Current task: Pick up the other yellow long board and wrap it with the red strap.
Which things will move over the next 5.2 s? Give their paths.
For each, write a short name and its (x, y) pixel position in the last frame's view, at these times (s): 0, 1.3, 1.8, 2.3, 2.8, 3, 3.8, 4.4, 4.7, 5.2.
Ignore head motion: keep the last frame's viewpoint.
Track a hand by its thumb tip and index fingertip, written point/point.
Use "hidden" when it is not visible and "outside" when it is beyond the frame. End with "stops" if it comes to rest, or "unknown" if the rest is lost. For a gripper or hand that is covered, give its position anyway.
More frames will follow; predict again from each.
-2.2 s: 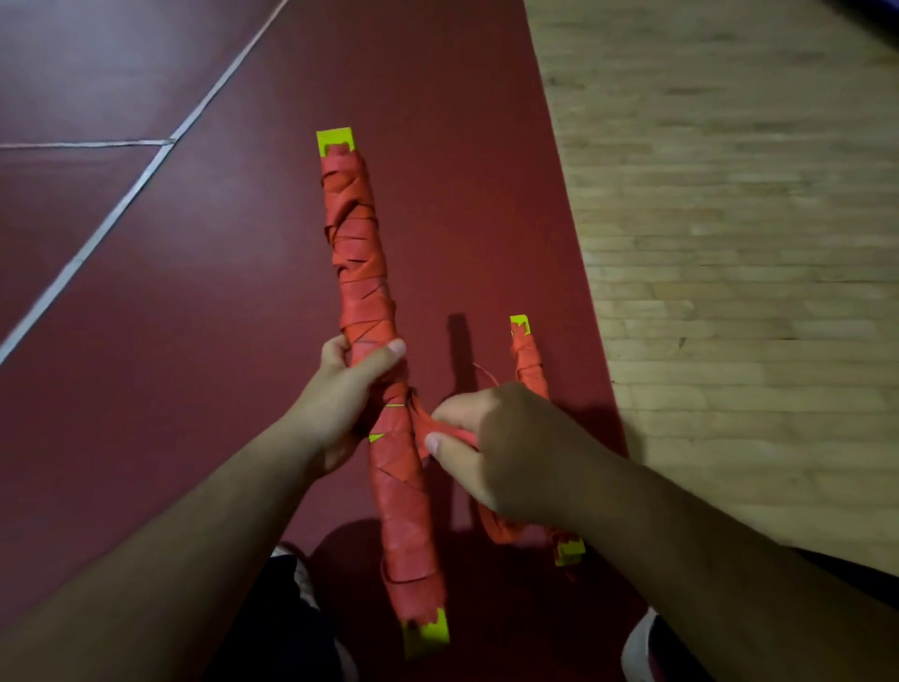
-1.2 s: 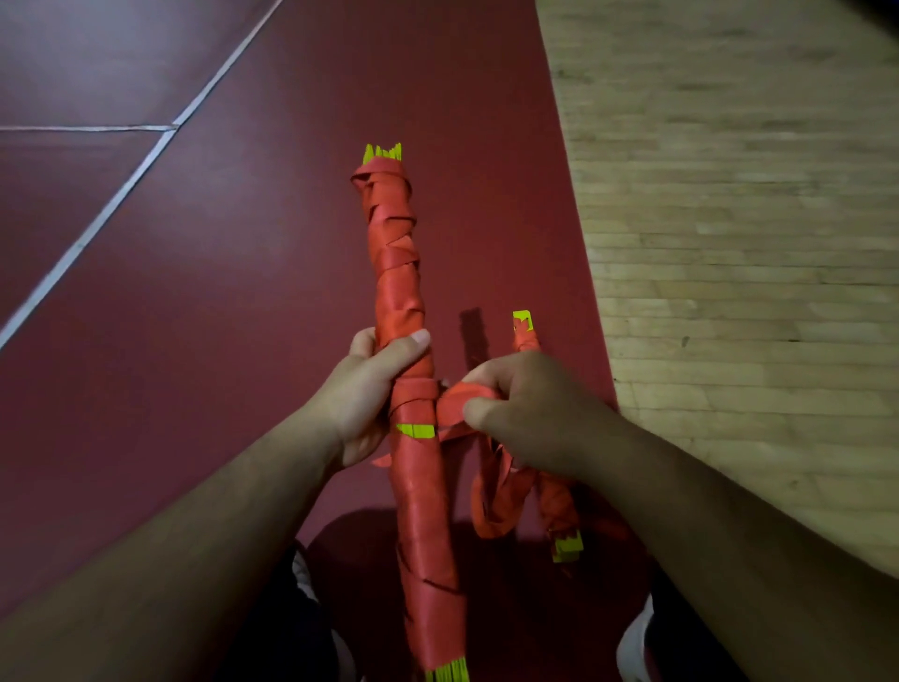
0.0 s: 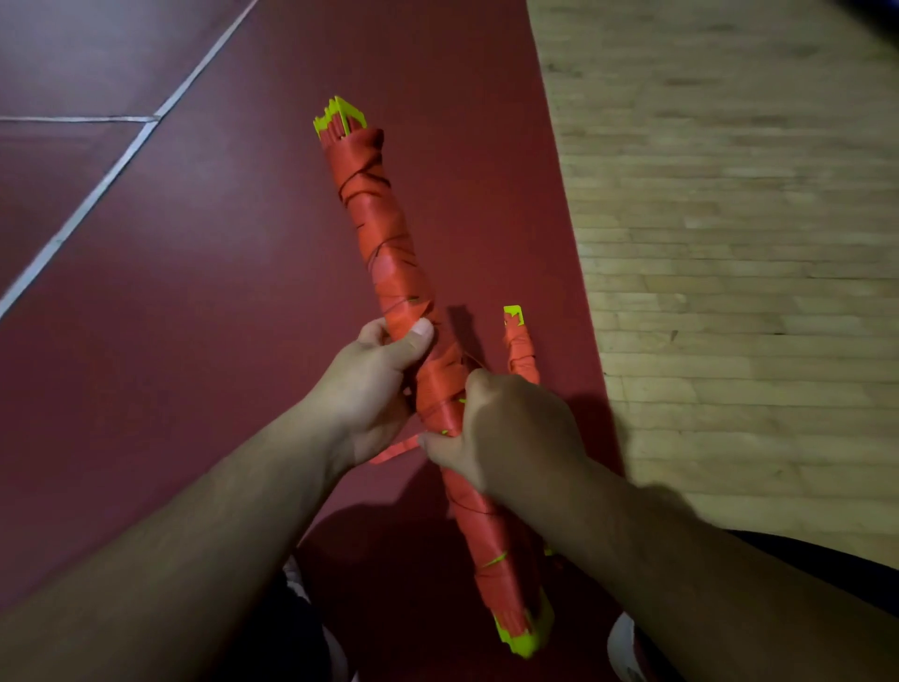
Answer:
yellow slat bundle wrapped in red strap: (438, 373) (376, 376) (396, 364) (391, 355) (369, 364) (371, 360) (381, 329) (372, 349) (370, 334) (385, 302)
left hand: (434, 324)/(434, 321) (400, 289)/(402, 289) (417, 287)/(416, 298) (426, 297)/(423, 298) (359, 277)/(423, 293) (385, 277)/(410, 290) (378, 282)/(373, 279) (392, 293)/(404, 296) (375, 279)/(384, 295) (411, 304)/(425, 291)
right hand: (408, 426)/(460, 393) (444, 485)/(451, 494) (393, 491)/(420, 481) (395, 492)/(417, 477) (382, 487)/(380, 465) (378, 522)/(396, 477) (393, 471)/(450, 444) (390, 471)/(418, 470) (376, 459)/(431, 445) (391, 423)/(413, 406)

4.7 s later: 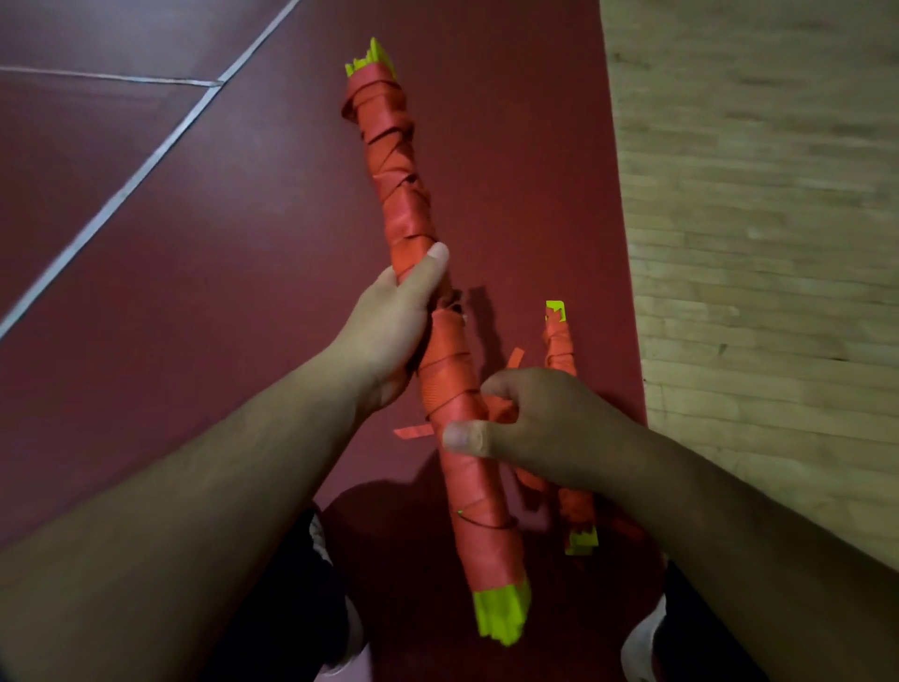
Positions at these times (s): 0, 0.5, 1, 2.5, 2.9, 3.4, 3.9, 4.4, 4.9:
yellow slat bundle wrapped in red strap: (437, 309) (460, 277) (418, 283) (423, 258) (416, 256) (406, 257) (403, 254) (403, 264) (420, 257)
left hand: (446, 255)/(451, 272) (495, 281)/(495, 272) (451, 274)/(449, 260) (450, 265)/(487, 236) (440, 259)/(475, 233) (430, 257)/(473, 231) (425, 256)/(462, 232) (420, 240)/(435, 260) (441, 253)/(446, 254)
right hand: (439, 434)/(485, 427) (454, 401)/(474, 386) (496, 379)/(510, 393) (473, 392)/(451, 454) (481, 393)/(483, 399) (507, 352)/(503, 369) (495, 408)/(505, 403) (503, 381)/(507, 394) (511, 359)/(515, 389)

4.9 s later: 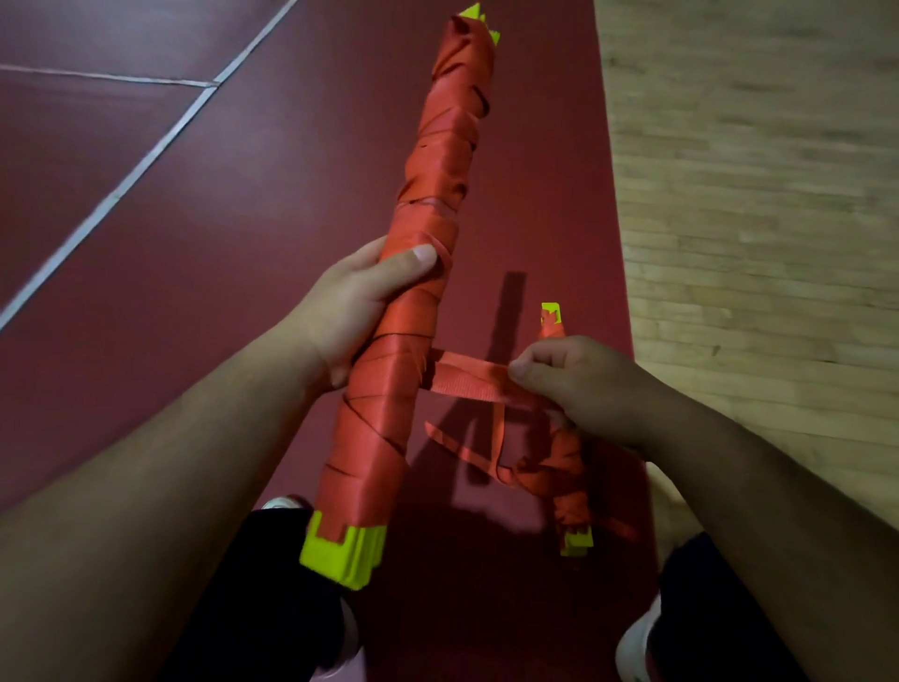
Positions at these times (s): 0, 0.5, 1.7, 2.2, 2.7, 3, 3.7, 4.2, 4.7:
yellow slat bundle wrapped in red strap: (416, 260) (403, 271) (407, 271) (420, 257) (376, 261) (400, 242) (390, 256) (396, 265) (407, 250)
left hand: (436, 256)/(441, 257) (433, 260)/(424, 259) (436, 251)/(402, 266) (409, 228)/(474, 258) (394, 228)/(397, 255) (411, 226)/(424, 253) (378, 225)/(432, 258) (407, 238)/(445, 280) (406, 235)/(439, 256)
right hand: (506, 361)/(510, 391) (471, 386)/(483, 401) (431, 418)/(473, 441) (451, 447)/(430, 427) (421, 462)/(474, 441) (444, 442)/(479, 432) (443, 435)/(466, 432) (445, 424)/(472, 459) (434, 461)/(437, 456)

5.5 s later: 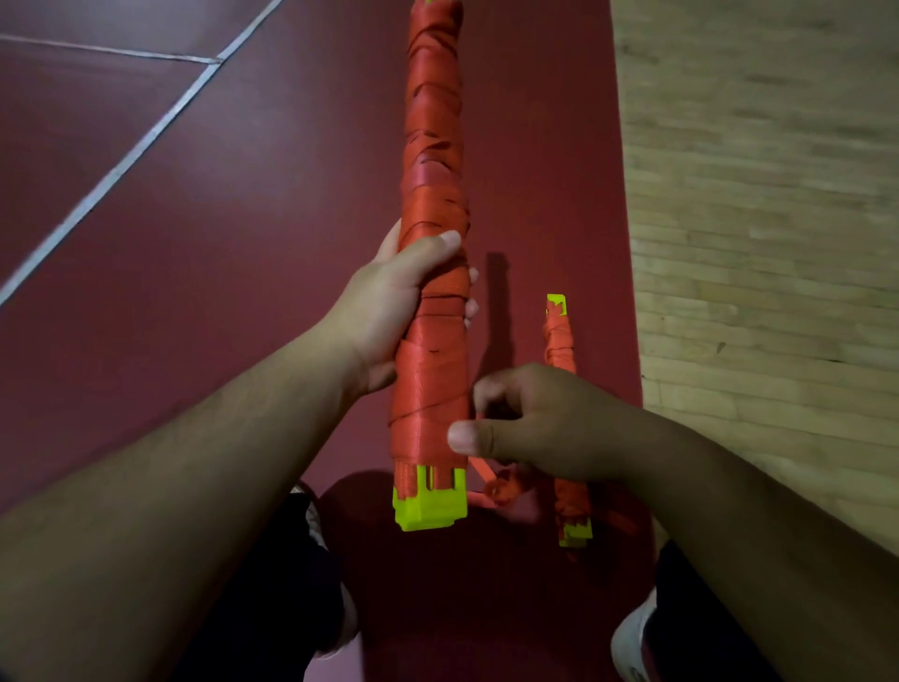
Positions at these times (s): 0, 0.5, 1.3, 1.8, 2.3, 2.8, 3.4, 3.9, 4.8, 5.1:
yellow slat bundle wrapped in red strap: (433, 239) (444, 247) (433, 263) (434, 242) (446, 257) (449, 257) (437, 259) (432, 261) (420, 261) (431, 243)
left hand: (458, 243)/(459, 231) (448, 227)/(464, 222) (450, 227)/(466, 266) (452, 219)/(446, 225) (461, 243)/(465, 270) (428, 221)/(484, 264) (437, 223)/(463, 256) (463, 242)/(462, 261) (403, 208)/(463, 240) (441, 218)/(479, 251)
right hand: (438, 437)/(483, 447) (429, 427)/(492, 434) (427, 466)/(473, 468) (442, 424)/(491, 444) (437, 427)/(476, 445) (447, 422)/(454, 436) (448, 432)/(487, 425) (434, 452)/(452, 454) (455, 418)/(452, 431) (431, 452)/(430, 442)

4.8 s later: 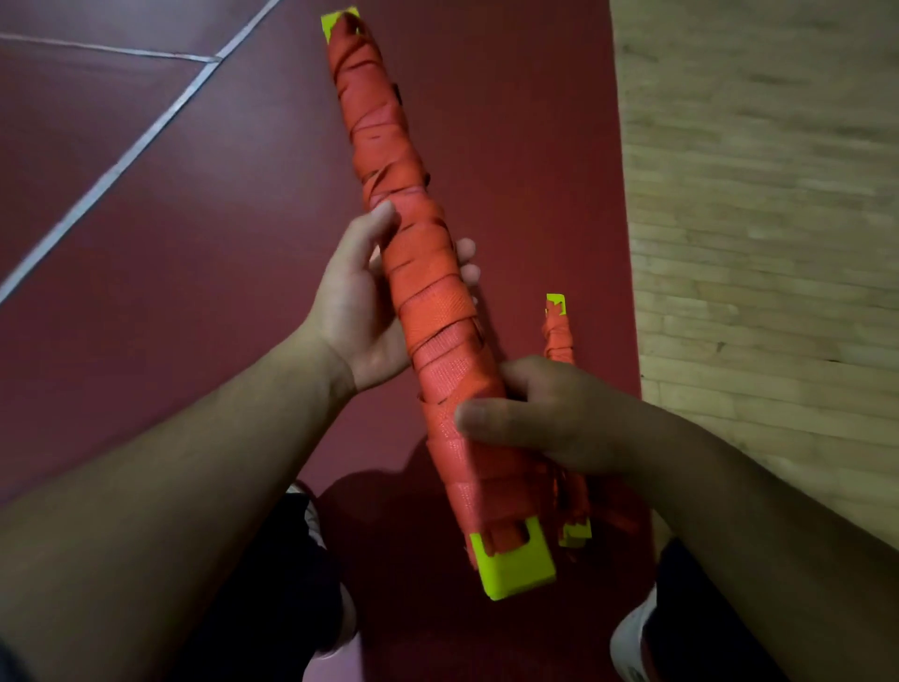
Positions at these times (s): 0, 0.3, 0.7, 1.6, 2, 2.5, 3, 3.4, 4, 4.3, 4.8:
yellow slat bundle wrapped in red strap: (419, 260) (430, 241) (433, 248) (442, 260) (449, 246) (438, 256) (451, 257) (437, 252) (438, 259) (440, 257) (443, 243)
left hand: (401, 207)/(462, 239) (440, 217)/(478, 250) (419, 214)/(446, 246) (463, 244)/(461, 250) (453, 235)/(470, 244) (461, 235)/(483, 259) (440, 217)/(481, 247) (437, 214)/(483, 244) (442, 214)/(473, 269) (435, 200)/(472, 264) (418, 187)/(488, 225)
right hand: (453, 417)/(451, 430) (430, 451)/(429, 442) (438, 437)/(472, 443) (437, 455)/(477, 454) (452, 434)/(492, 445) (428, 453)/(445, 450) (435, 436)/(457, 445) (437, 446)/(443, 443) (433, 428)/(456, 441) (428, 426)/(461, 447) (430, 431)/(438, 443)

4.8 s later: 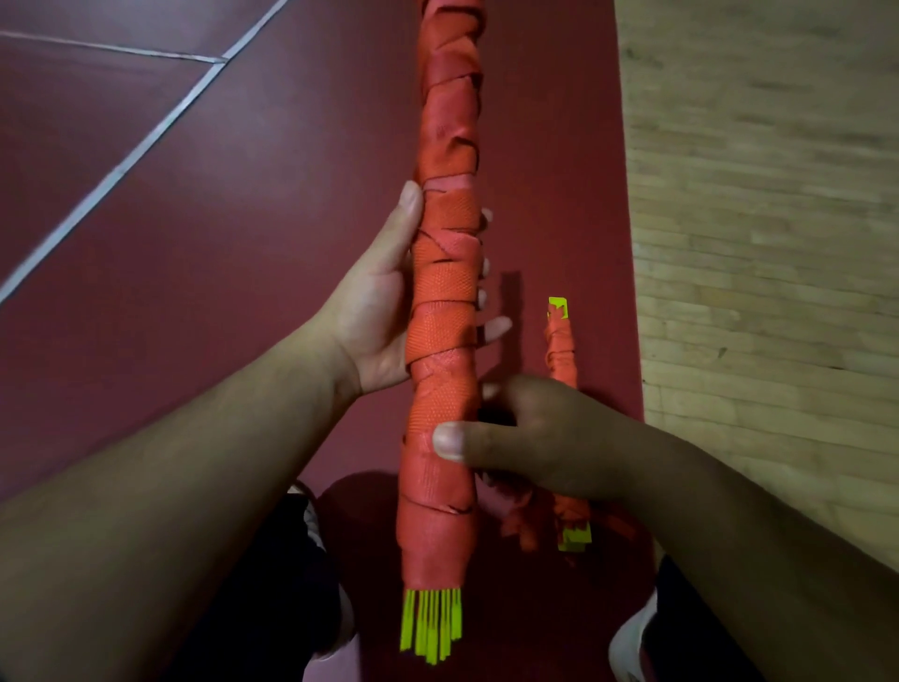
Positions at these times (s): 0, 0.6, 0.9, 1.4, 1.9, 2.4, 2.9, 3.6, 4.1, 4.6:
yellow slat bundle wrapped in red strap: (448, 246) (460, 256) (457, 245) (453, 261) (483, 283) (466, 311) (461, 329) (478, 314) (471, 330) (506, 349)
left hand: (423, 190)/(493, 229) (442, 227)/(496, 253) (451, 201)/(504, 263) (453, 208)/(498, 233) (496, 255)/(482, 276) (502, 251)/(513, 264) (494, 279)/(464, 267) (507, 252)/(498, 253) (495, 280)/(465, 246) (443, 274)/(443, 291)
right hand: (433, 435)/(441, 446) (451, 435)/(462, 439) (439, 435)/(448, 446) (439, 468)/(460, 457) (448, 444)/(468, 428) (444, 453)/(466, 448) (467, 493)/(491, 455) (446, 416)/(490, 457) (461, 443)/(480, 437) (501, 388)/(504, 394)

